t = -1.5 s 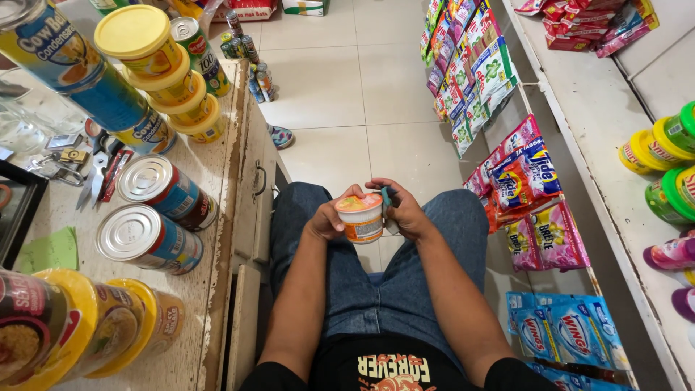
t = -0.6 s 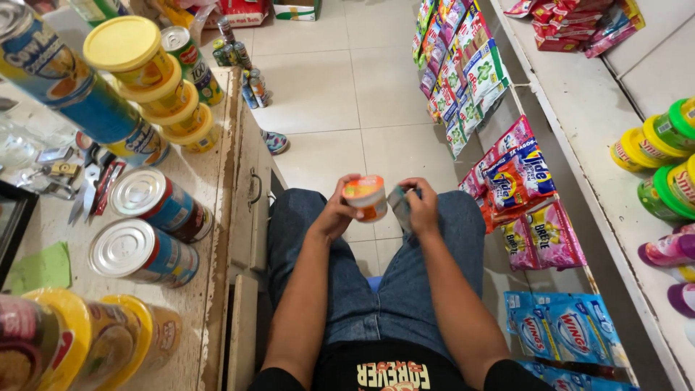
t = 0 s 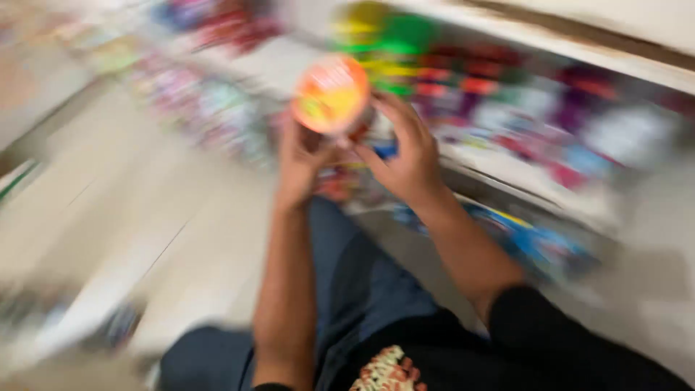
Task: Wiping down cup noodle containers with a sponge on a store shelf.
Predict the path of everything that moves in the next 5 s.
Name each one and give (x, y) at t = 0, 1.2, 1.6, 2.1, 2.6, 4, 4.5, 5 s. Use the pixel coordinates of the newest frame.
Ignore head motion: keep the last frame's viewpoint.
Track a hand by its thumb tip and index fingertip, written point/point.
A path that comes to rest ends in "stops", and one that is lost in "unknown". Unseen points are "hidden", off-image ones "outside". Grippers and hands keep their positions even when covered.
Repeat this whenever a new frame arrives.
orange and white noodle cup: (332, 98) outside outside hidden hidden hidden hidden hidden
teal and gray sponge cloth: (382, 150) outside (584, 78) (378, 112) (295, 151) outside outside outside
left hand: (351, 144)/(317, 90) outside outside (380, 66)/(391, 78) (277, 140)/(278, 142) outside outside outside
right hand: (358, 144)/(381, 105) outside outside (369, 79)/(365, 57) (306, 135)/(307, 132) outside outside outside

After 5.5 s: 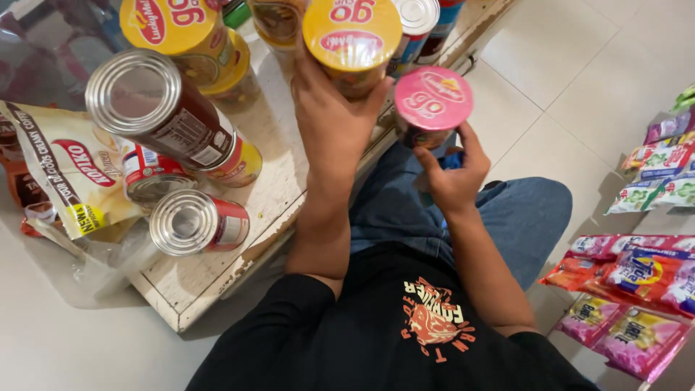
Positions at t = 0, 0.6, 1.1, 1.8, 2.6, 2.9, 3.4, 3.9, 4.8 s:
teal and gray sponge cloth: (440, 174) (426, 169) (401, 161) (405, 146) (694, 174) outside (602, 162) (643, 184) (614, 191)
pink-lidded noodle cup: (431, 105) (423, 112) (395, 102) (389, 76) stops
yellow Lucky Me noodle cup: (351, 41) (292, 50) (292, 60) (294, 65) (549, 142) (564, 172) (542, 172) (555, 186) (559, 197)
left hand: (390, 82)/(297, 29) (366, 80)/(331, 59) (369, 96)/(292, 57) (366, 101)/(312, 64) (540, 179)/(541, 128) (547, 212)/(560, 149) (526, 207)/(542, 147) (537, 223)/(562, 160) (530, 228)/(559, 167)
right hand: (417, 145)/(454, 115) (402, 150)/(434, 125) (383, 140)/(414, 107) (382, 140)/(411, 96) outside (651, 193)/outside (553, 208)/(593, 178) (552, 234)/(605, 193) (596, 226)/(610, 213)

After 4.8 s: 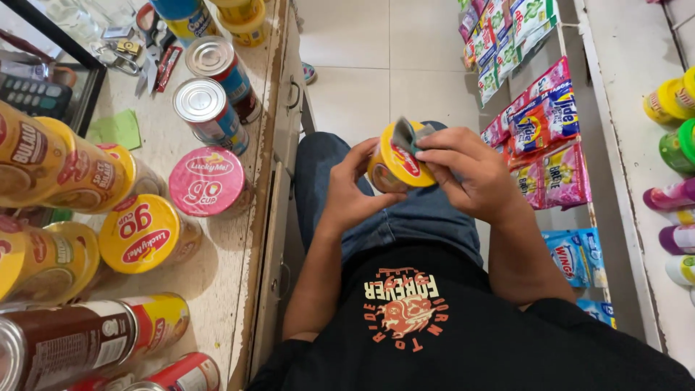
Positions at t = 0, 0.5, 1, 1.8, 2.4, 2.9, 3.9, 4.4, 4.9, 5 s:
teal and gray sponge cloth: (413, 137) (438, 172) (445, 155) (474, 151) (440, 164) (429, 166) (423, 169) (427, 171) (440, 158) (447, 158)
yellow Lucky Me noodle cup: (400, 159) (405, 168) (407, 167) (420, 188) (428, 231) (430, 221) (417, 219) (416, 215) (415, 201) (417, 201)
left hand: (403, 196)/(381, 140) (405, 204)/(393, 144) (407, 204)/(395, 145) (404, 226)/(403, 164) (398, 257)/(421, 196) (403, 250)/(420, 189) (386, 249)/(407, 187) (385, 247)/(404, 187) (389, 237)/(406, 176) (391, 237)/(408, 177)
right hand: (427, 167)/(422, 155) (427, 180)/(427, 164) (455, 151)/(445, 144) (484, 128)/(495, 129) (432, 160)/(444, 151) (425, 164)/(428, 154) (434, 168)/(434, 154) (429, 177)/(424, 174) (449, 147)/(446, 157) (463, 140)/(459, 150)

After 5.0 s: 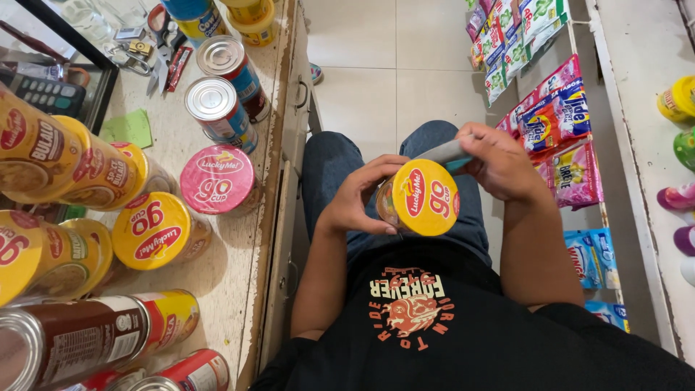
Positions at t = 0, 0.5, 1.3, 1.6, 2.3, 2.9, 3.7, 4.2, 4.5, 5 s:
teal and gray sponge cloth: (450, 155) (475, 150) (418, 166) (412, 164) (388, 152) (391, 155) (394, 148) (394, 156) (391, 153) (390, 153)
yellow Lucky Me noodle cup: (419, 198) (420, 196) (391, 174) (385, 166) (374, 169) (374, 170) (371, 153) (373, 166) (373, 141) (368, 139)
left hand: (394, 234)/(411, 174) (395, 232)/(411, 171) (391, 213)/(391, 150) (394, 204)/(386, 147) (394, 188)/(379, 138) (395, 189)/(383, 141) (387, 171)/(367, 135) (394, 187)/(381, 140) (387, 178)/(370, 132) (384, 180)/(364, 133)
right hand: (467, 138)/(462, 147) (519, 115)/(505, 124) (439, 211)/(432, 180) (398, 213)/(387, 155) (394, 201)/(390, 151) (396, 198)/(392, 149) (401, 194)/(399, 141) (401, 196)/(399, 142) (402, 201)/(397, 150) (405, 204)/(398, 153)

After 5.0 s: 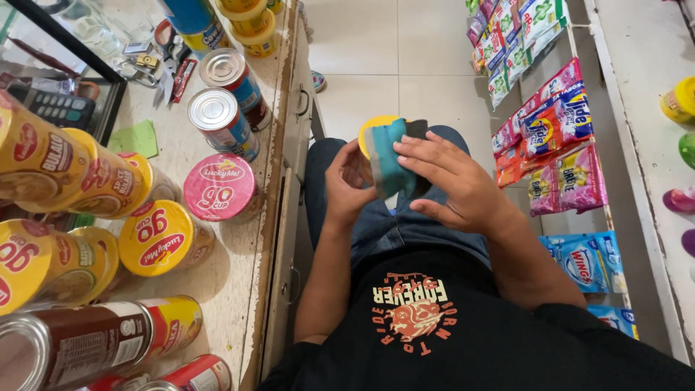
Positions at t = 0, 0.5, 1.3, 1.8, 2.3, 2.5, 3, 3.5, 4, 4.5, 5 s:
teal and gray sponge cloth: (393, 157) (391, 158) (393, 180) (393, 191) (398, 193) (394, 168) (401, 176) (408, 174) (403, 183) (401, 186) (398, 166)
yellow Lucky Me noodle cup: (372, 144) (368, 143) (373, 185) (374, 170) (375, 155) (375, 149) (378, 186) (386, 188) (376, 188) hidden hidden
left hand: (388, 184)/(368, 139) (378, 185)/(357, 138) (383, 214)/(379, 153) (376, 219)/(380, 156) (384, 212)/(381, 153) (385, 197)/(374, 147) (391, 211)/(385, 157) (385, 214)/(385, 157) (388, 215)/(384, 155) (397, 217)/(390, 157) (398, 198)/(382, 142)
right hand: (409, 208)/(401, 157) (410, 211)/(400, 160) (410, 208)/(395, 161) (415, 224)/(398, 176) (417, 217)/(404, 176) (414, 214)/(401, 166) (417, 207)/(406, 165) (417, 204)/(407, 162) (417, 204)/(402, 165) (413, 205)/(401, 166) (411, 204)/(401, 165)

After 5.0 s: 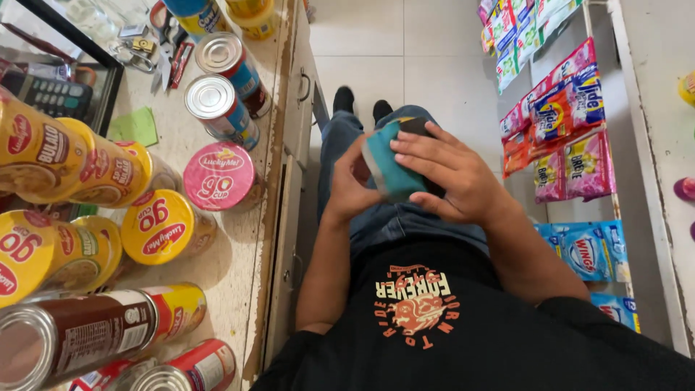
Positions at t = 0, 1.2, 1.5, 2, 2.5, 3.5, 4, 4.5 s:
teal and gray sponge cloth: (393, 161) (393, 170) (386, 150) (390, 152) (392, 151) (369, 137) (366, 144) (359, 161)
yellow Lucky Me noodle cup: hidden (376, 174) (374, 125) (380, 130) (374, 125) (362, 115) (344, 127) (342, 121)
left hand: (396, 192)/(379, 135) (396, 194)/(383, 139) (383, 167)/(359, 129) (398, 172)/(374, 133) (390, 166)/(388, 139) (342, 149)/(370, 133) (340, 164)/(365, 138) (335, 149)/(359, 116)
right hand: (407, 199)/(397, 159) (402, 191)/(395, 145) (398, 199)/(392, 152) (393, 196)/(391, 143) (388, 190)/(389, 135) (379, 206)/(370, 153) (383, 198)/(378, 154) (370, 222)/(356, 181)

